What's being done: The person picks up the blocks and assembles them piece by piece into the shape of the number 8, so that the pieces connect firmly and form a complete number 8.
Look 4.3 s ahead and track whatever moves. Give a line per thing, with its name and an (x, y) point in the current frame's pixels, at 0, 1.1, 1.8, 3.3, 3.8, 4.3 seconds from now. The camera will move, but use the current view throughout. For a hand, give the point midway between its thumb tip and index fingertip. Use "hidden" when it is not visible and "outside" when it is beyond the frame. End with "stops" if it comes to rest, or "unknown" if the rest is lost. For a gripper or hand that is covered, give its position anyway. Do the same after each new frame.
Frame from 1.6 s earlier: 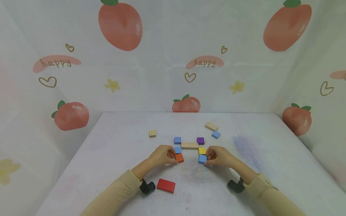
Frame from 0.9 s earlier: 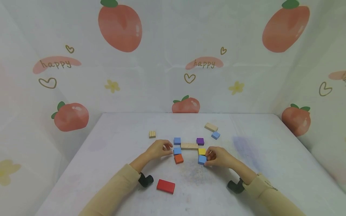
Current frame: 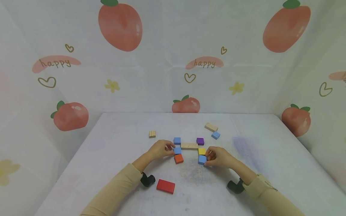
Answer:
left hand: (173, 153) (173, 153) (172, 156) (174, 160) stops

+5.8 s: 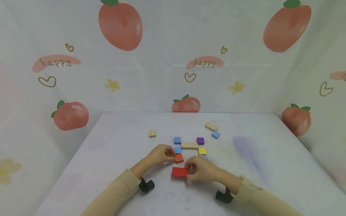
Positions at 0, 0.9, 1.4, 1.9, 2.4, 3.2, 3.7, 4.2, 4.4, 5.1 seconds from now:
red rectangular block: (181, 172) (191, 162) stops
left hand: (174, 160) (174, 160) (174, 159) (174, 160) (174, 160) (174, 160) (174, 160) (179, 161) (181, 164) (184, 166)
right hand: (184, 175) (195, 166) (195, 166) (195, 166) (195, 167) (195, 168) (200, 162) (204, 160) stops

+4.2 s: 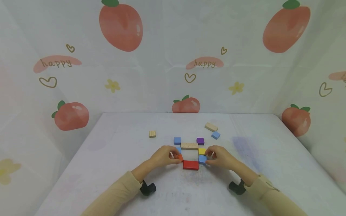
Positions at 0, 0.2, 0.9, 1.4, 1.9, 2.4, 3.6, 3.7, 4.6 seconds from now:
left hand: (179, 161) (181, 164) (184, 166) (184, 166) (184, 167) (184, 166) (176, 159) (175, 157) (173, 152)
right hand: (204, 161) (205, 161) (204, 162) (204, 162) (204, 162) (204, 161) (205, 160) (205, 160) (218, 136)

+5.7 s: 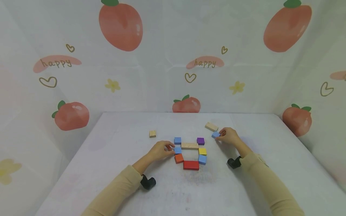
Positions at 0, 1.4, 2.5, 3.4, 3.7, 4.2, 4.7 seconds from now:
light blue square block: (216, 135) (203, 132) (200, 133) stops
right hand: (217, 138) (204, 133) (201, 135) stops

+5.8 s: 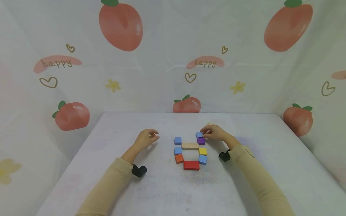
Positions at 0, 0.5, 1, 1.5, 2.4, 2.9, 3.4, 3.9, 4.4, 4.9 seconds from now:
small square natural wood block: hidden (153, 133) (153, 134) (153, 134) (162, 132) (169, 131) (175, 132) (178, 132) stops
left hand: (156, 136) (149, 134) (148, 135) (149, 134) (158, 131) (165, 131) (171, 131) (175, 132) stops

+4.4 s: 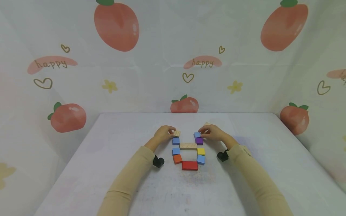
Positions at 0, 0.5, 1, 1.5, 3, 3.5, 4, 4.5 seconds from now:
right hand: (199, 135) (199, 135) (199, 135) (199, 135) (199, 135) (198, 135) (200, 134) (207, 128)

